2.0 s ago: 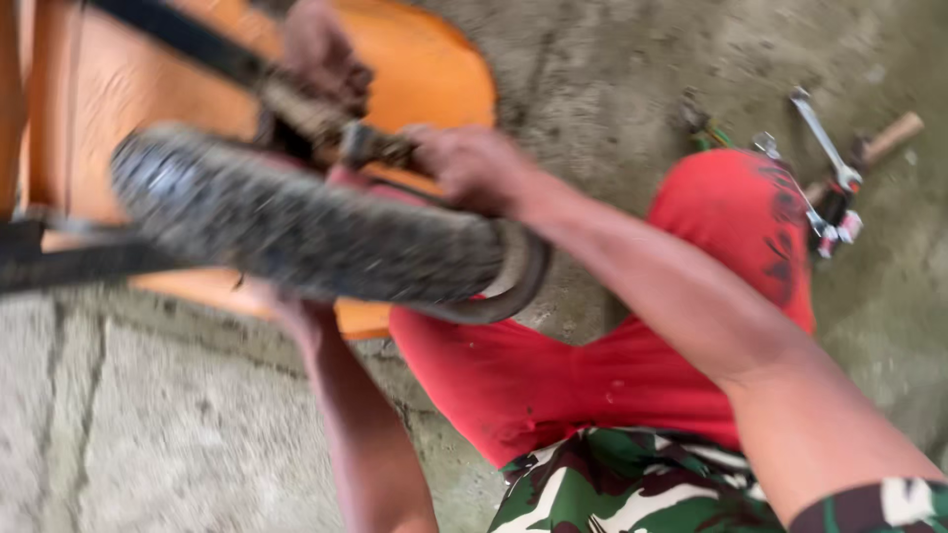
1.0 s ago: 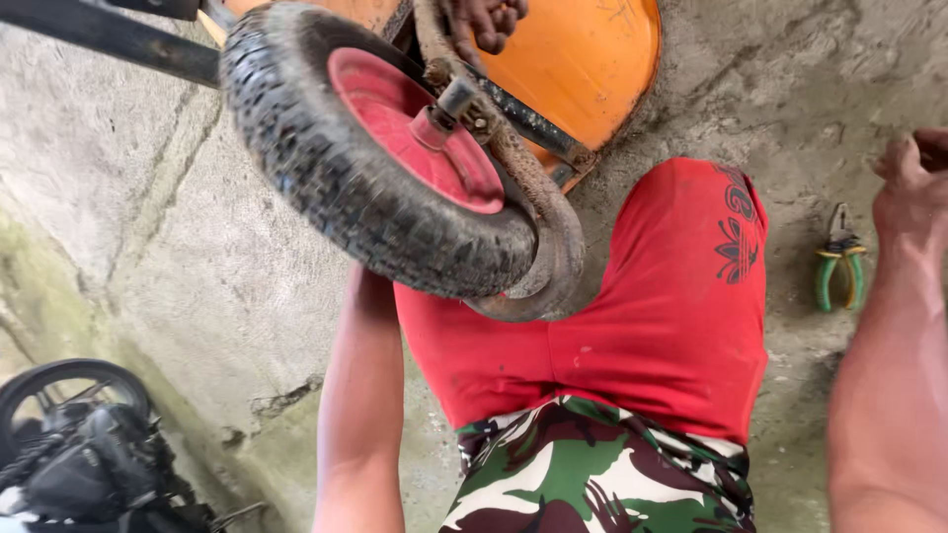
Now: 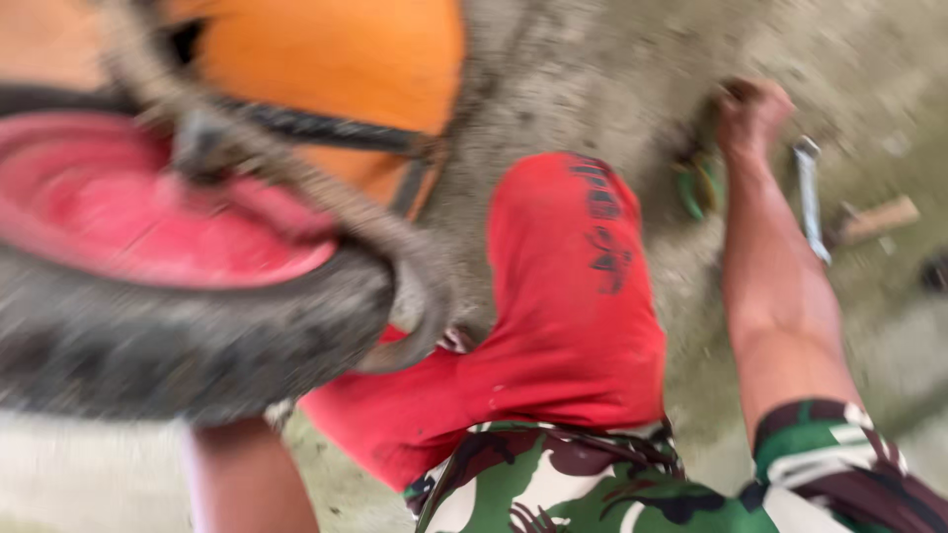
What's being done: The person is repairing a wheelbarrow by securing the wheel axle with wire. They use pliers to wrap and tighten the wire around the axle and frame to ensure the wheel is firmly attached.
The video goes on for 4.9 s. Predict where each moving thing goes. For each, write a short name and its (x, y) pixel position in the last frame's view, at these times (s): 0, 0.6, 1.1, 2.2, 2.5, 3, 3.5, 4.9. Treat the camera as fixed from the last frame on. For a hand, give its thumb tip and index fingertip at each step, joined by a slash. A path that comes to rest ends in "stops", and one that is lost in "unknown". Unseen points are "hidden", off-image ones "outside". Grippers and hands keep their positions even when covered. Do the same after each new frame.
left hand: (155, 274)/(178, 256) (131, 198)/(169, 187) (123, 148)/(166, 174) (74, 122)/(134, 135) (114, 140)/(129, 138) (129, 140)/(130, 131) (136, 140)/(142, 136) (135, 140)/(152, 141)
right hand: (719, 79)/(725, 58) (711, 90)/(716, 86) outside (282, 90)/(262, 64) (319, 55)/(314, 28) (256, 108)/(243, 100) (253, 105)/(227, 89) (264, 119)/(279, 81)

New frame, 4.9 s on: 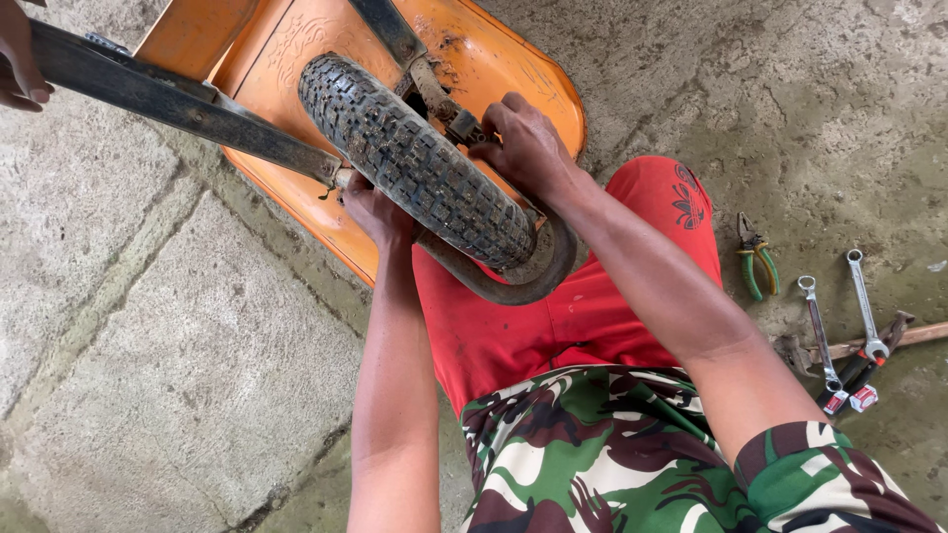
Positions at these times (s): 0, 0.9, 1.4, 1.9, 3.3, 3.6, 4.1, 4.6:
left hand: (386, 158)/(389, 164) (386, 161)/(389, 165) (363, 152)/(384, 164) (334, 155)/(390, 151) (441, 168)/(406, 150) (438, 168)/(406, 153) (417, 169)/(385, 150) (418, 174)/(380, 157)
right hand: (478, 153)/(492, 136) (477, 130)/(485, 126) (490, 143)/(480, 141) (483, 133)/(496, 119) (494, 84)/(483, 63) (495, 79)/(478, 47) (506, 87)/(494, 49) (502, 100)/(502, 86)

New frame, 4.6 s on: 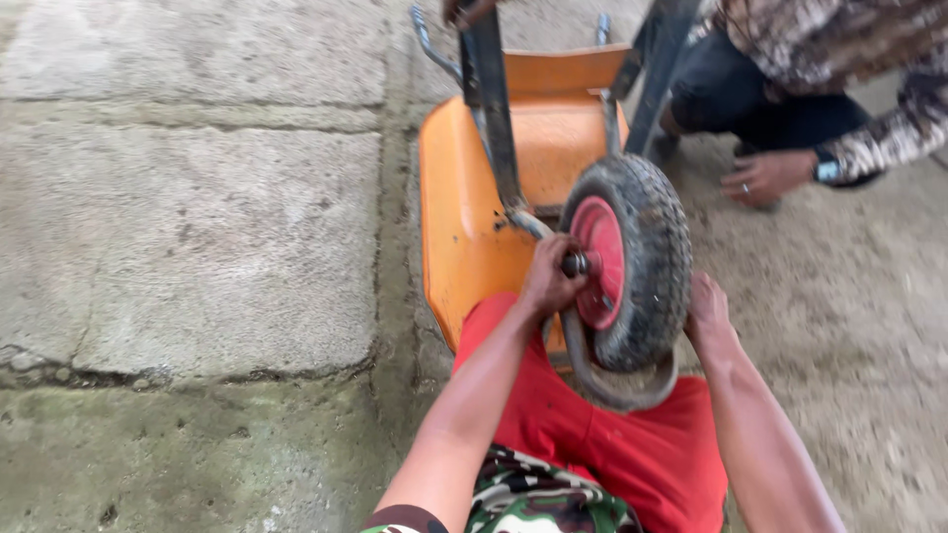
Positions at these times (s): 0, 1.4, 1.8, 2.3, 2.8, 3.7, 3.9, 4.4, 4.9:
green and yellow pliers: outside outside outside outside outside outside outside (746, 440) (672, 308)
left hand: (589, 275)/(582, 245) (587, 280)/(579, 251) (578, 264)/(583, 248) (508, 270)/(534, 272) (528, 283)/(549, 293) (515, 296)/(526, 292) (518, 298)/(532, 301) (492, 262)/(493, 263) (561, 291)/(529, 270)
right hand: (660, 285)/(662, 278) (667, 289)/(667, 282) (662, 290)/(664, 273) (660, 284)/(660, 275) (653, 286)/(651, 282) (760, 460)/(756, 457) outside (748, 452)/(747, 437) (713, 329)/(697, 312)

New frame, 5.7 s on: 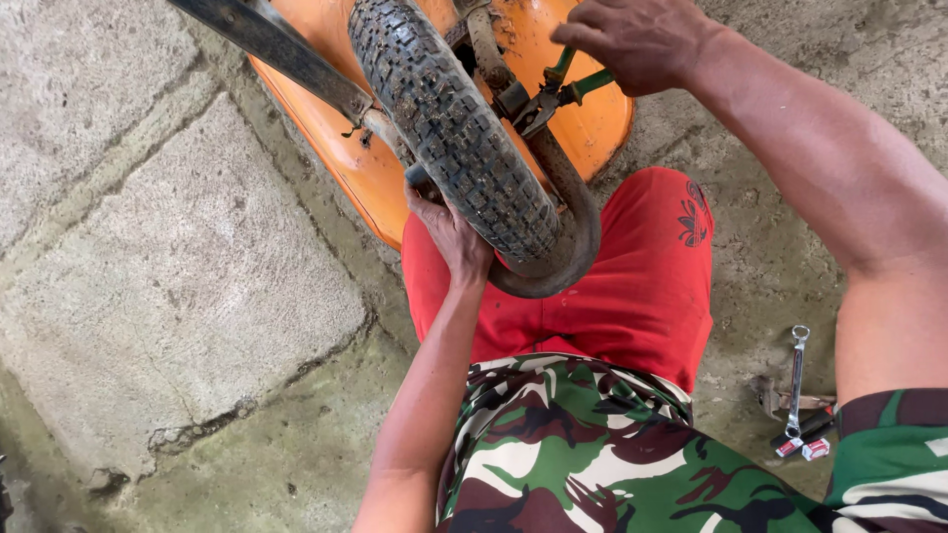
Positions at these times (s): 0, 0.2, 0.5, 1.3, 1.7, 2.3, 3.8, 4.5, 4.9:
green and yellow pliers: (560, 89) (561, 87) (564, 94) (571, 123) (666, 70) (723, 210) (433, 227) stops
left hand: (446, 183)/(408, 174) (450, 183)/(414, 173) (449, 180)/(413, 170) (438, 179)/(409, 171) (437, 169)/(407, 159) (342, 152)/(361, 135) (410, 226)/(416, 200) (433, 251)/(406, 228) (427, 251)/(413, 239)
right hand: (604, 50)/(565, 35) (604, 55)/(564, 36) (613, 71)/(579, 44) (597, 165)/(624, 116) (688, 116)/(677, 105) (716, 273)/(707, 229) (395, 265)/(418, 227) (383, 260)/(386, 231) (380, 255)/(379, 246)

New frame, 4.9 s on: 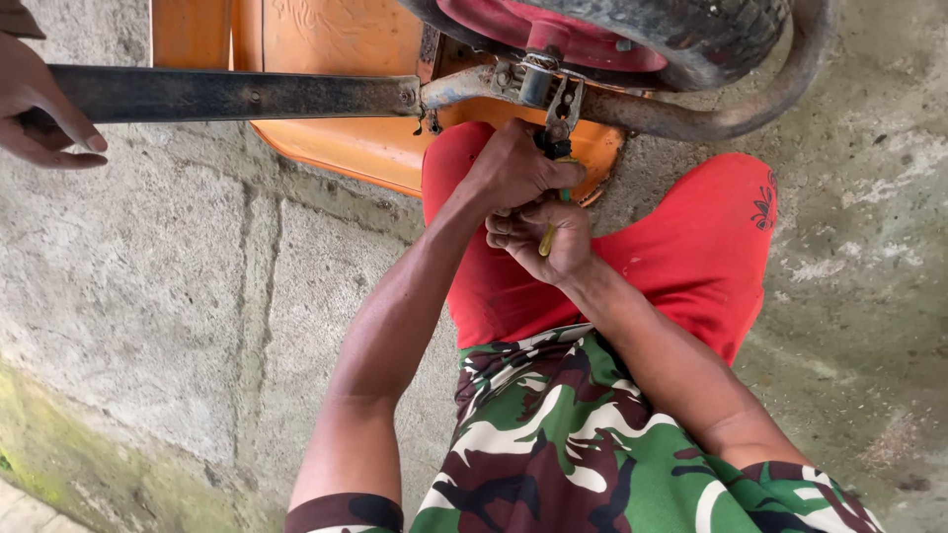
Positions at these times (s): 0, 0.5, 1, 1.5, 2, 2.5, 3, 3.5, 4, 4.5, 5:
green and yellow pliers: (555, 151) (548, 160) (555, 165) (570, 163) (569, 171) (568, 179) (571, 200) (556, 250) (566, 256) (604, 223) (630, 214)
left hand: (575, 172)/(549, 173) (566, 182)/(543, 179) (591, 175)/(575, 187) (616, 160)/(595, 176) (589, 197)/(616, 193) (570, 216)/(589, 233) (578, 225)/(593, 230) (595, 235)/(619, 266) (592, 234)/(608, 256) (628, 213)/(648, 212) (645, 205)/(658, 191)
right hand: (528, 213)/(520, 206) (527, 228)/(516, 216) (560, 244)/(550, 238) (602, 228)/(557, 228) (582, 232)/(529, 212) (585, 207)/(505, 211) (563, 241)/(521, 240) (560, 248)/(524, 250) (567, 254)/(530, 257) (626, 255)/(581, 267) (661, 242)/(624, 265)

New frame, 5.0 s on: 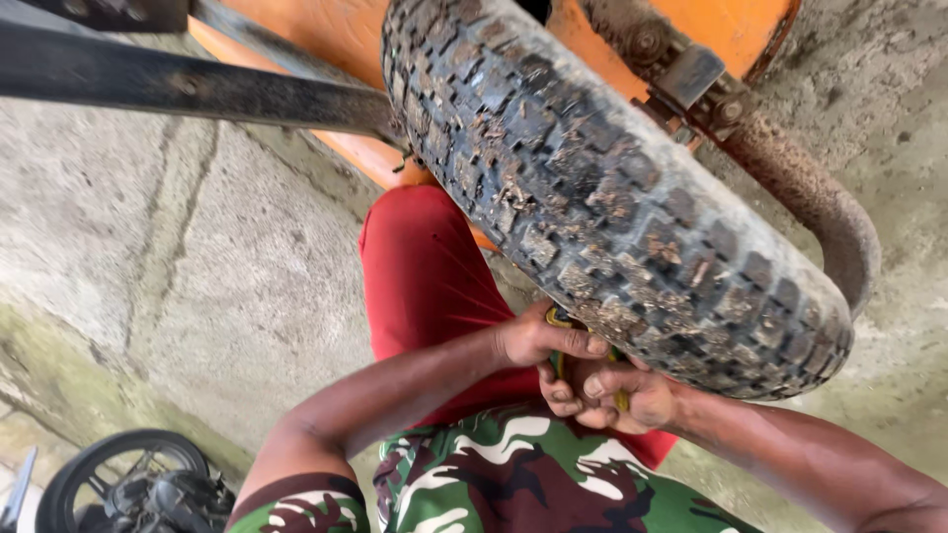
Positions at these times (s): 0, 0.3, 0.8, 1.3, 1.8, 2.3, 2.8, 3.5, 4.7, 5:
green and yellow pliers: (584, 341) (590, 317) (526, 257) (524, 253) (520, 256) (511, 242) (553, 279) (511, 239) (507, 266) (507, 268)
left hand: (599, 345)/(618, 319) (627, 332)/(621, 310) (528, 287)/(487, 283) (528, 275)/(488, 261) (517, 295)/(467, 276) (511, 289)/(476, 263) (602, 308)/(570, 312) (512, 281)/(476, 265) (507, 309)/(461, 296) (501, 310)/(462, 303)
right hand: (598, 391)/(559, 387) (623, 374)/(579, 365) (477, 320)/(448, 270) (480, 305)/(453, 261) (467, 295)/(444, 268) (469, 267)/(452, 271) (559, 345)/(522, 330) (466, 271)/(466, 275) (464, 327)/(431, 280) (454, 314)/(424, 295)

